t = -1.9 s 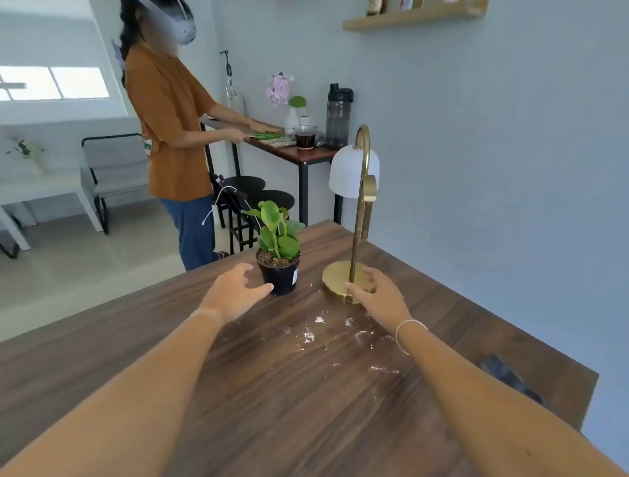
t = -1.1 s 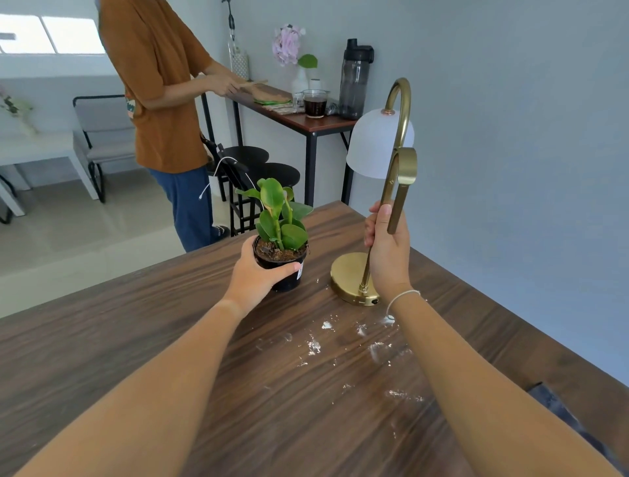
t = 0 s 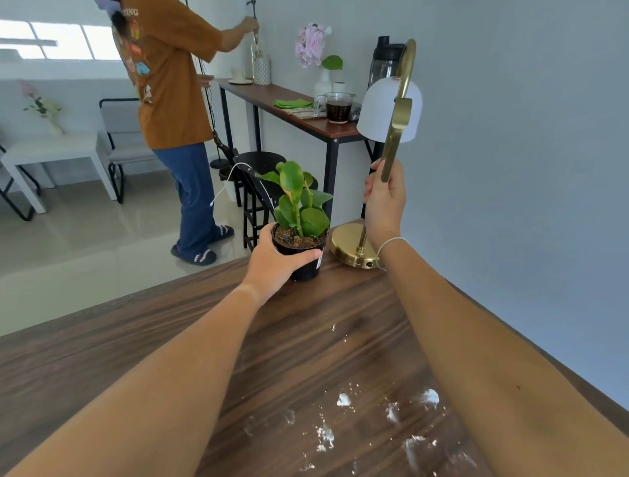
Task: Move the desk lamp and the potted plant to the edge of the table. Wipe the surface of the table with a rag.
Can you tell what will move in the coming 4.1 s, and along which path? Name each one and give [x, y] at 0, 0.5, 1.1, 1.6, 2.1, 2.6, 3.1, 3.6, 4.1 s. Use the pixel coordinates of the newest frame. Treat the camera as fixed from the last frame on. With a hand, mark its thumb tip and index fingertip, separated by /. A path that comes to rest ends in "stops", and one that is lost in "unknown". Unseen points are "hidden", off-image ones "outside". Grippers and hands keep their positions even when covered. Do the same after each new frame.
dark gray rag: outside outside outside outside outside outside [552, 430] [483, 362] [453, 364]
left hand: [318, 252]/[284, 221] [321, 255]/[288, 223] [309, 273]/[260, 237] [320, 425]/[284, 342] outside/[286, 431] outside/[265, 403] [263, 460]/[255, 401] [260, 467]/[256, 399] [157, 389]/[166, 354]
right hand: [382, 166]/[368, 168] [378, 174]/[365, 173] [406, 215]/[400, 203] [556, 474]/[536, 425] outside outside [493, 403]/[512, 378] [436, 341]/[452, 316] [405, 347]/[420, 315]

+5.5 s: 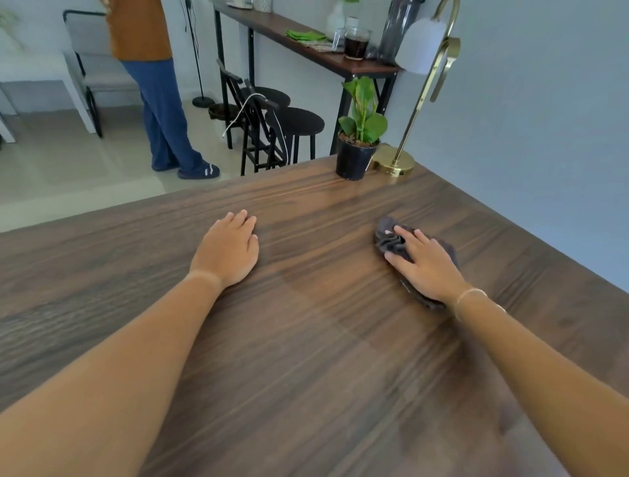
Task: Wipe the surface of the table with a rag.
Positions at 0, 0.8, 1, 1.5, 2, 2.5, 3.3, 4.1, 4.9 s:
dark gray rag: [417, 262] [446, 400] [557, 333] [613, 335] [564, 287] [395, 238] [290, 190] [293, 264] [351, 389]
left hand: [252, 233]/[252, 213] [334, 241]/[332, 221] [358, 256]/[353, 233] [401, 259]/[394, 235] [392, 252]/[382, 226] [259, 213]/[251, 194] [216, 198]/[215, 181] [166, 211]/[169, 196] [239, 246]/[240, 223]
right hand: [384, 249]/[388, 226] [420, 434]/[398, 365] [518, 309]/[522, 291] [576, 308]/[581, 290] [537, 271]/[531, 250] [368, 232]/[364, 208] [269, 186]/[275, 166] [273, 272]/[260, 241] [323, 425]/[302, 357]

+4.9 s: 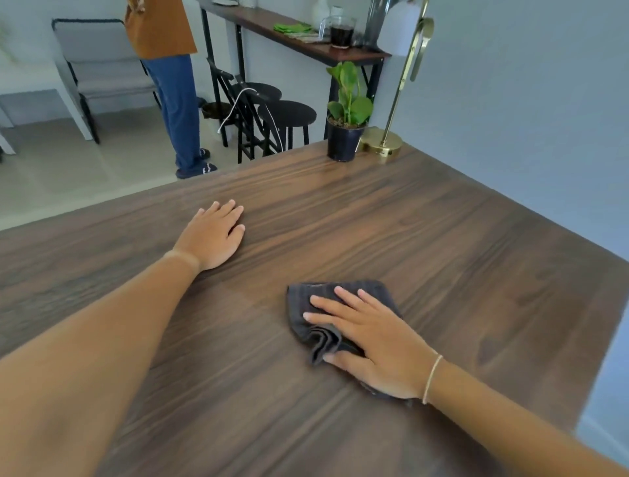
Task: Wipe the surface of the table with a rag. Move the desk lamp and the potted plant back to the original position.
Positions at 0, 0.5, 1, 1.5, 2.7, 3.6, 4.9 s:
small green plant in black pot: [347, 118] [347, 118] [347, 118] [347, 118] [347, 118] [345, 120] [352, 140]
gold desk lamp with white shade: [406, 70] [406, 70] [406, 70] [406, 70] [406, 70] [405, 67] [485, 89]
dark gray rag: [346, 329] [384, 310] [432, 353] [453, 368] [569, 276] stops
left hand: [242, 223]/[242, 205] [255, 228]/[255, 210] [373, 271]/[373, 246] [376, 277]/[376, 250] [358, 194]/[354, 174] [361, 148]/[337, 127] [368, 166]/[341, 144]
right hand: [323, 358]/[303, 308] [369, 327]/[356, 283] [460, 397]/[428, 340] [499, 416]/[464, 358] [542, 178]/[550, 169] [383, 113]/[378, 116] [453, 136]/[447, 150]

